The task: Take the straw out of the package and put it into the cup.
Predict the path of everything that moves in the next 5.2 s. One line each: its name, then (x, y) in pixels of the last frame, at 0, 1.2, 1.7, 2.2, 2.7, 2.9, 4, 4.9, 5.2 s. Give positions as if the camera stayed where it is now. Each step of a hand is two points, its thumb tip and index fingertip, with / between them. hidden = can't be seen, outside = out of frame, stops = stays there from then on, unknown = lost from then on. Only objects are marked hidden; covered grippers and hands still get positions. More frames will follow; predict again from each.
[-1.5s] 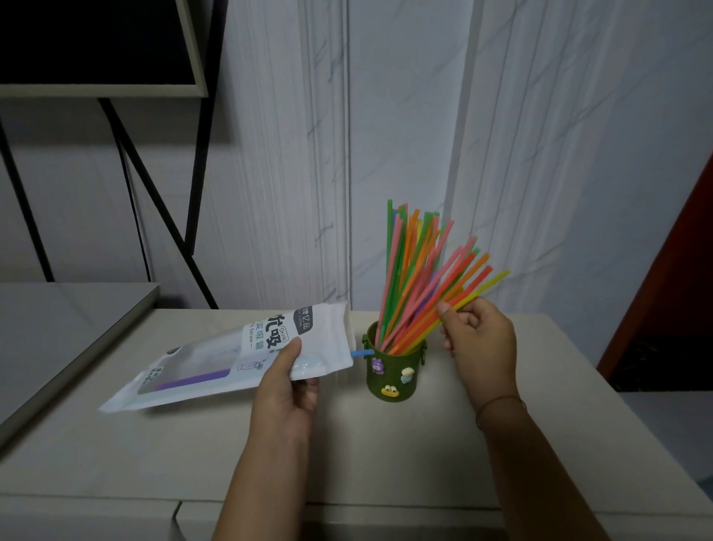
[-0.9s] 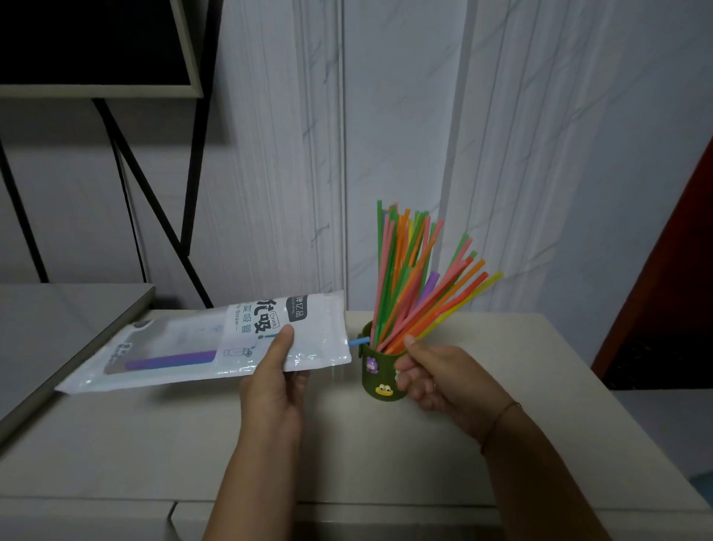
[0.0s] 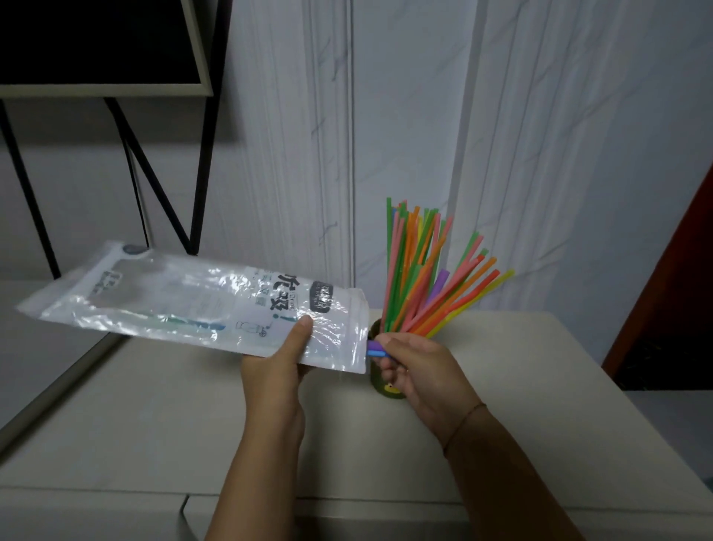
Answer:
white plastic straw package: (203, 307) (223, 360) (222, 358) (228, 356) (232, 345) (236, 342) (201, 264) (218, 283) (206, 289)
bunch of blue and purple straws: (284, 336) (467, 313) (499, 306) (455, 314) (452, 319) stops
bunch of red and green straws: hidden hidden hidden hidden hidden hidden (223, 302) (240, 308) (270, 323)
left hand: (307, 320)/(286, 304) (295, 335)/(281, 329) (294, 336)/(280, 328) (300, 335)/(285, 329) (305, 331)/(286, 322) (310, 330)/(291, 320) (314, 335)/(303, 314) (317, 329)/(312, 314) (319, 338)/(311, 332)
right hand: (379, 339)/(371, 339) (472, 300)/(465, 304) (494, 291)/(491, 294) (429, 314)/(438, 334) (440, 310)/(442, 317) (441, 313)/(442, 324) (359, 335)/(336, 353) (365, 345)/(354, 346) (361, 344)/(344, 352)

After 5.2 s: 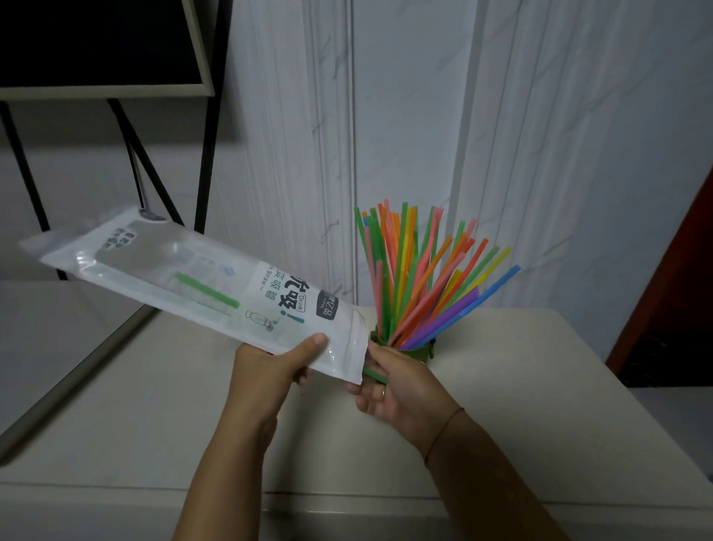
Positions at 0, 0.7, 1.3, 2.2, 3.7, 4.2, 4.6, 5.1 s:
white plastic straw package: (209, 288) (193, 311) (218, 325) (259, 328) (242, 339) (208, 348) (210, 338) (195, 400)
bunch of red and green straws: (273, 321) (311, 328) (366, 333) (393, 331) (422, 322) (429, 325) stops
bunch of yellow and green straws: hidden hidden hidden (236, 345) (219, 356) (189, 365) (223, 372) (271, 414)
left hand: (322, 335)/(314, 329) (299, 326)/(284, 309) (315, 337)/(310, 328) (339, 356)/(328, 327) (325, 349)/(309, 328) (312, 361)/(294, 335) (346, 422)/(327, 371) (319, 425)/(295, 386)
right hand: (363, 341)/(347, 349) (396, 334)/(394, 334) (410, 321)/(405, 321) (421, 316)/(416, 318) (425, 328)/(441, 328) (391, 362)/(380, 376) (381, 379)/(350, 383) (388, 396)/(386, 395)

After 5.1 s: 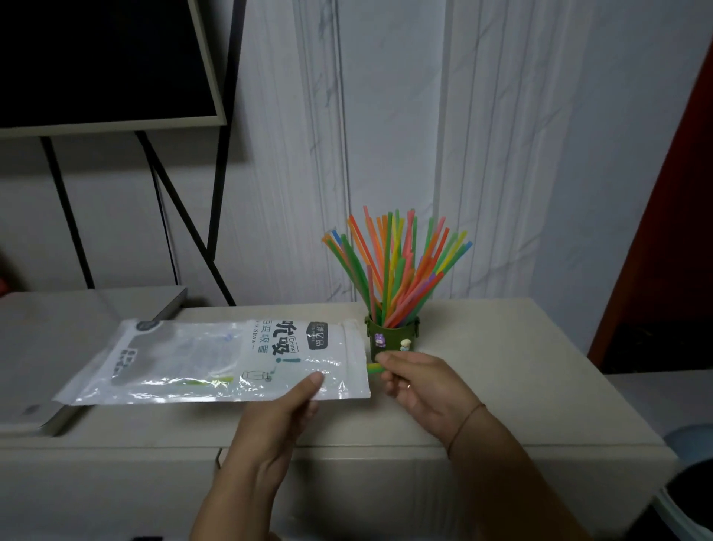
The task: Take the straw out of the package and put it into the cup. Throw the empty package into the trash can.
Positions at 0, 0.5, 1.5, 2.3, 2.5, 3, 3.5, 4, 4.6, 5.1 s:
white plastic straw package: (225, 361) (231, 369) (228, 382) (228, 380) (228, 380) (228, 379) (230, 378) (234, 378) (248, 376) (295, 381)
bunch of yellow and green straws: (284, 375) (370, 357) (472, 274) (463, 251) (471, 240) (429, 260) (417, 290) (406, 289) stops
left hand: (322, 380)/(302, 354) (303, 368)/(292, 355) (298, 367)/(285, 355) (299, 368)/(287, 355) (300, 369)/(287, 355) (303, 369)/(290, 357) (302, 369)/(289, 356) (304, 370)/(292, 355) (319, 367)/(301, 353) (387, 383)/(414, 404)
right hand: (377, 359)/(375, 358) (408, 339)/(404, 337) (484, 259)/(480, 259) (474, 237)/(470, 240) (480, 228)/(474, 229) (430, 252)/(428, 255) (409, 294)/(413, 306) (411, 293)/(411, 300) (413, 318)/(412, 330) (414, 341)/(407, 345)

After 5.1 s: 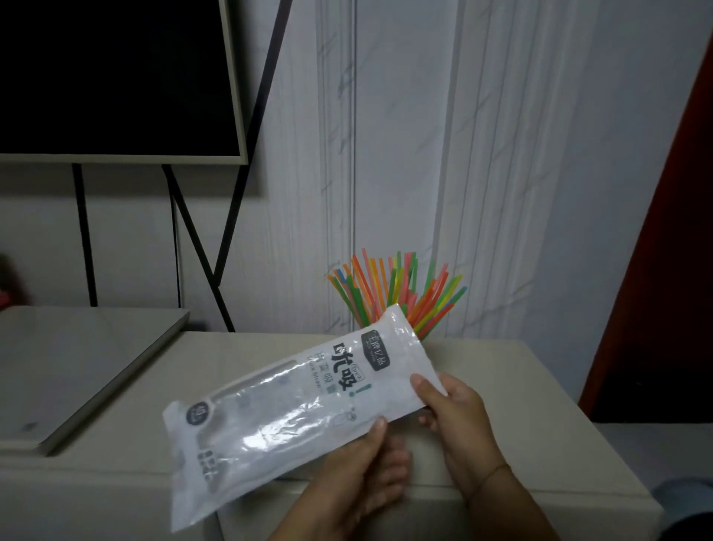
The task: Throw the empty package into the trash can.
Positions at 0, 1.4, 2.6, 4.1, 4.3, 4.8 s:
white plastic straw package: (299, 411) (359, 433) (390, 430) (411, 433) (454, 417) outside
left hand: (387, 418)/(411, 440) (341, 405)/(347, 403) (349, 423)/(352, 421) (376, 435)/(377, 423) (420, 420)/(426, 412) (631, 442)/(617, 436)
right hand: (412, 377)/(405, 381) (385, 407)/(377, 402) (427, 402)/(415, 403) (429, 395)/(417, 395) (473, 381)/(463, 380) outside

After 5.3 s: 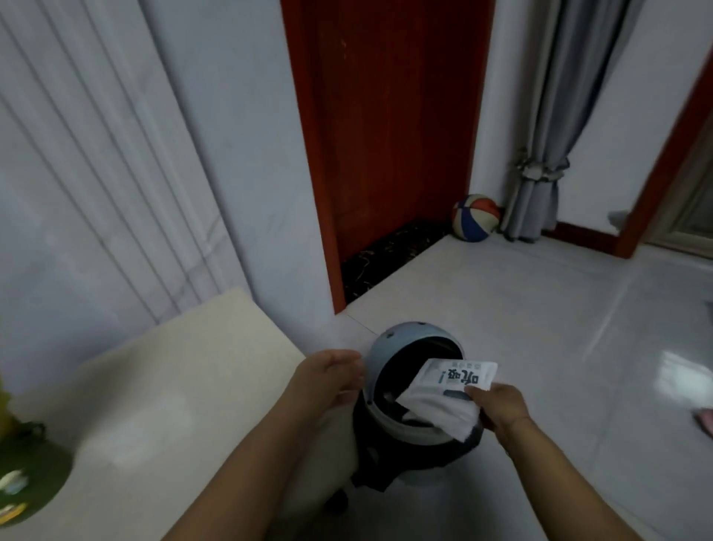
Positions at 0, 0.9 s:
white plastic straw package: (448, 396) (414, 396)
left hand: (360, 363)/(362, 358) (309, 352)/(311, 345)
right hand: (465, 390)/(469, 393) (412, 352)/(418, 352)

